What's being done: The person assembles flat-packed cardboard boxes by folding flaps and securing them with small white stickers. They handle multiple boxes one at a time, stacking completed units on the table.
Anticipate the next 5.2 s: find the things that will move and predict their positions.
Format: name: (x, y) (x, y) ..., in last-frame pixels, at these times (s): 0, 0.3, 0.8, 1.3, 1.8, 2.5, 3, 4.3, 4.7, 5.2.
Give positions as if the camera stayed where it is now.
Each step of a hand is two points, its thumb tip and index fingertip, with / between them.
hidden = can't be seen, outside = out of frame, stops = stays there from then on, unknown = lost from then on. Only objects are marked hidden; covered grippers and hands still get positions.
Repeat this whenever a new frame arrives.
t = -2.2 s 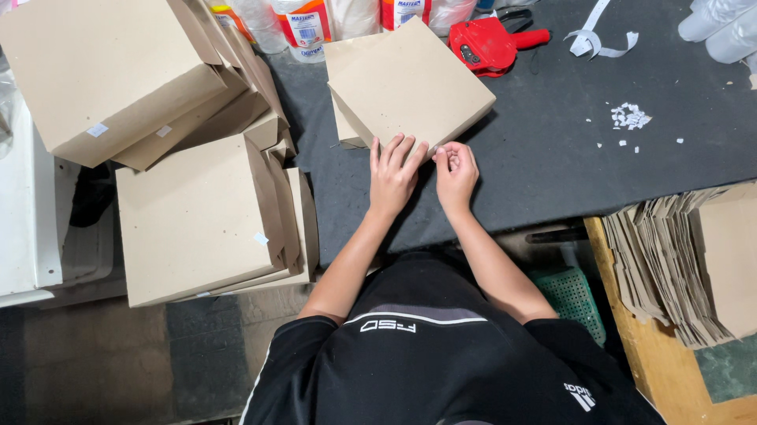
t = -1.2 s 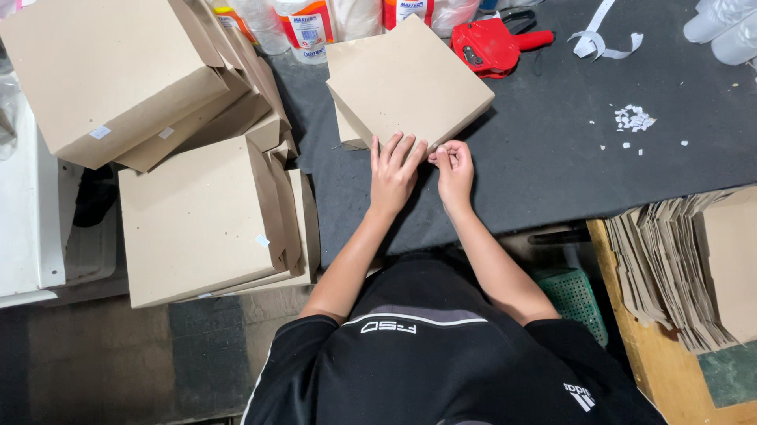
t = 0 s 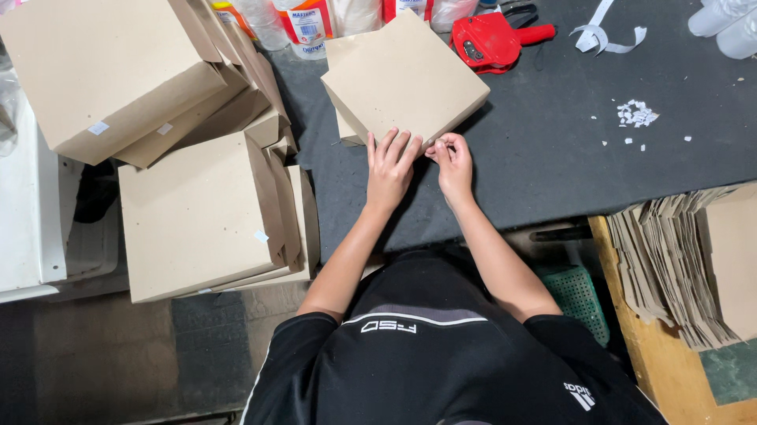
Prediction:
right hand: (440, 142)/(438, 139) (438, 140)/(438, 140) (435, 141)/(434, 140) (439, 145)/(446, 146) (445, 144)/(452, 145) (443, 139)/(445, 136) (440, 136)/(443, 133) (444, 136)/(448, 135) (438, 135)/(442, 133) (438, 141)/(442, 137)

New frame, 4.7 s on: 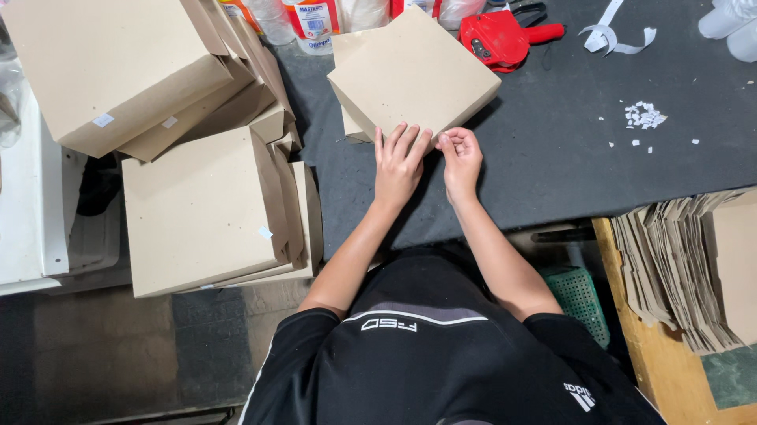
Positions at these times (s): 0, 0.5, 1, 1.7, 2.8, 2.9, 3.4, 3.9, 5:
small white sticker: (439, 138) (442, 137) (443, 137) (443, 137) (442, 139) (444, 139) (443, 140) (447, 144) (472, 151)
left hand: (420, 155)/(430, 131) (419, 154)/(430, 132) (423, 156)/(434, 134) (422, 153)/(434, 132) (423, 152)/(434, 134) (423, 153)/(434, 134) (424, 154)/(434, 135) (422, 154)/(432, 134) (470, 156)/(478, 151)
right hand: (443, 134)/(447, 132) (443, 140)/(447, 136) (446, 140)/(447, 136) (448, 143)/(448, 140) (449, 146)/(450, 144) (449, 144)/(451, 140) (446, 140)/(449, 141) (453, 150)/(454, 149) (467, 158)/(466, 154)

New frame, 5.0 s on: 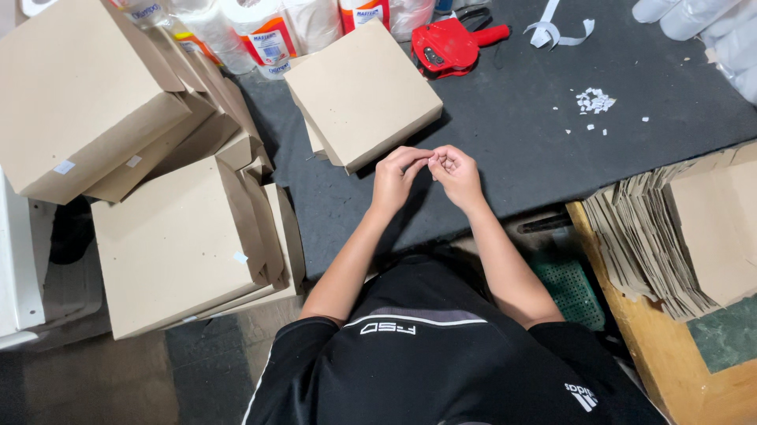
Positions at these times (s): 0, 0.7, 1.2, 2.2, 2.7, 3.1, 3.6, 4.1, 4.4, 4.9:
small white sticker: (433, 155) (530, 131) (598, 97) (609, 91) hidden hidden hidden hidden hidden hidden
left hand: (430, 159)/(436, 154) (530, 128)/(537, 127) (599, 100)/(598, 98) (595, 92)/(610, 86) (505, 112)/(513, 103) (443, 140)/(450, 133) (396, 167)/(400, 159) (335, 214)/(339, 207) (296, 264)/(293, 259) (284, 279)/(237, 263)
right hand: (430, 161)/(428, 158) (524, 139)/(522, 138) (576, 141)/(575, 139) (596, 133)/(591, 130) (517, 117)/(511, 119) (459, 132)/(452, 134) (422, 143)/(413, 145) (355, 197)/(345, 200) (309, 229)/(300, 236) (282, 256)/(270, 244)

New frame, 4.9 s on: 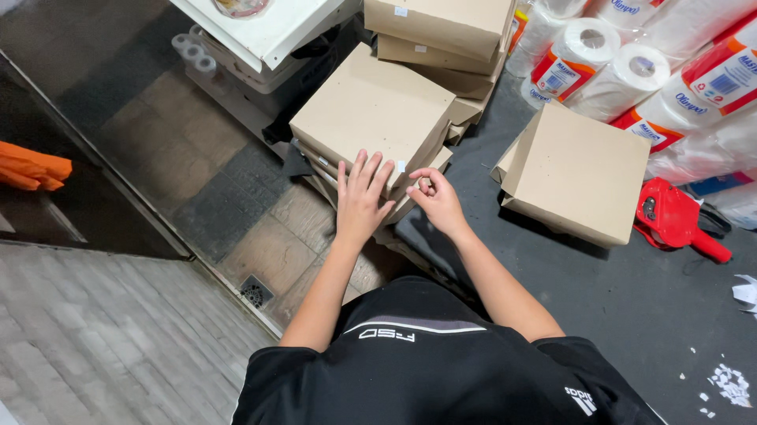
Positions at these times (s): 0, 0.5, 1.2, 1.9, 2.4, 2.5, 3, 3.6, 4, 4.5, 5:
brown cardboard box: (374, 116) (375, 127) (537, 140) (630, 172) (619, 166) (618, 165) (610, 164) (608, 158) stops
small white sticker: (401, 166) (401, 166) (481, 215) (597, 213) (576, 211) (574, 211) (604, 214) (586, 225) (588, 240) (609, 267) (630, 291)
left hand: (392, 205)/(392, 162) (391, 204)/(397, 180) (486, 242)/(486, 217) (570, 225)/(591, 208) (546, 216)/(576, 204) (543, 215)/(575, 204) (531, 206)/(563, 194) (560, 209)/(574, 195) (596, 244)/(601, 243) (616, 267)/(625, 269) (643, 293)/(644, 293)
right hand: (409, 192)/(411, 177) (427, 190)/(428, 181) (581, 199)/(567, 196) (636, 256)/(664, 248) (564, 221)/(581, 207) (568, 218)/(578, 206) (605, 212)/(607, 209) (593, 226)/(586, 224) (588, 241)/(583, 239) (603, 266)/(602, 261) (633, 293)/(631, 291)

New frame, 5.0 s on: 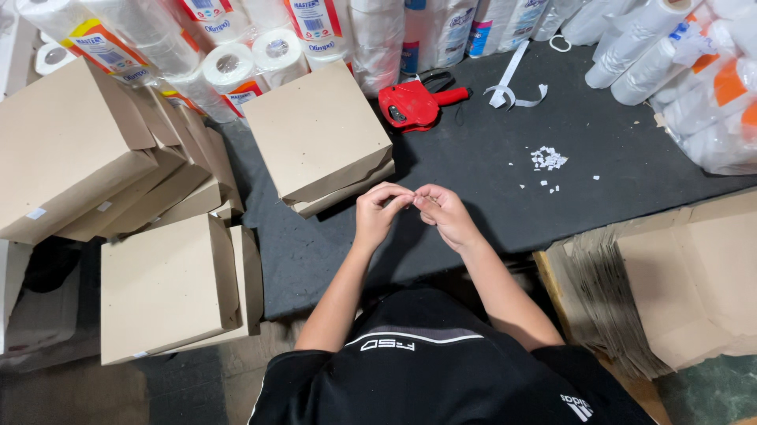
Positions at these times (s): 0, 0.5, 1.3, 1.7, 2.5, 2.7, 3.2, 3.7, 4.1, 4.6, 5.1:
brown cardboard box: (343, 192) (343, 192) (343, 192) (343, 192) (343, 192) (343, 192) (316, 191) (307, 187) (305, 186) (298, 213) (298, 213)
brown cardboard box: (316, 131) (316, 131) (316, 131) (316, 131) (316, 131) (316, 131) (304, 128) (306, 121) (305, 120) (304, 129) (304, 129)
small white sticker: (415, 196) (454, 192) (551, 185) (543, 183) (554, 189) stops
left hand: (414, 196)/(415, 194) (454, 193)/(454, 176) (518, 201)/(521, 202) (505, 201)/(508, 202) (322, 224)/(300, 229) (316, 223)/(268, 210) (295, 206)/(274, 195) (295, 201)/(272, 186) (296, 199)/(270, 187) (302, 219)/(283, 205) (283, 273)/(284, 262)
right hand: (414, 198)/(412, 198) (458, 194)/(459, 192) (562, 187)/(549, 196) (548, 187)/(539, 185) (413, 183)/(410, 171) (387, 186)/(392, 145) (351, 188)/(370, 157) (354, 182)/(375, 157) (364, 178)/(378, 160) (365, 189)/(380, 171) (322, 236)/(324, 231)

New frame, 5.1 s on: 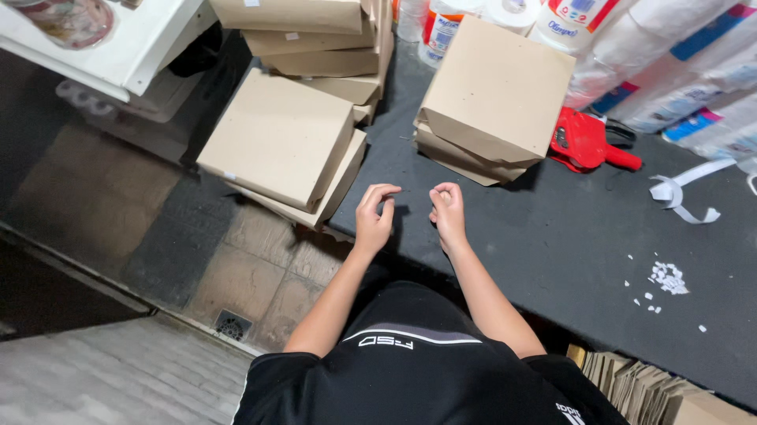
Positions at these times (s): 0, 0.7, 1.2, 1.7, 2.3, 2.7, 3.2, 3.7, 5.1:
brown cardboard box: (276, 139) (282, 141) (289, 141) (315, 160) (390, 131) (487, 102) (517, 83) (505, 70) (504, 60)
left hand: (389, 198)/(400, 189) (313, 217)/(274, 189) (315, 216)/(294, 196) (330, 243)/(324, 225) (398, 246)/(408, 236) (468, 222)/(485, 206) (519, 188)/(540, 166) (515, 177)/(535, 152) (451, 105)/(453, 101)
right hand: (433, 191)/(437, 189) (323, 190)/(331, 187) (324, 190)/(329, 189) (347, 202)/(355, 211) (431, 191)/(426, 184) (523, 162)/(510, 169) (573, 115)/(569, 142) (565, 108)/(562, 114) (505, 134)/(510, 117)

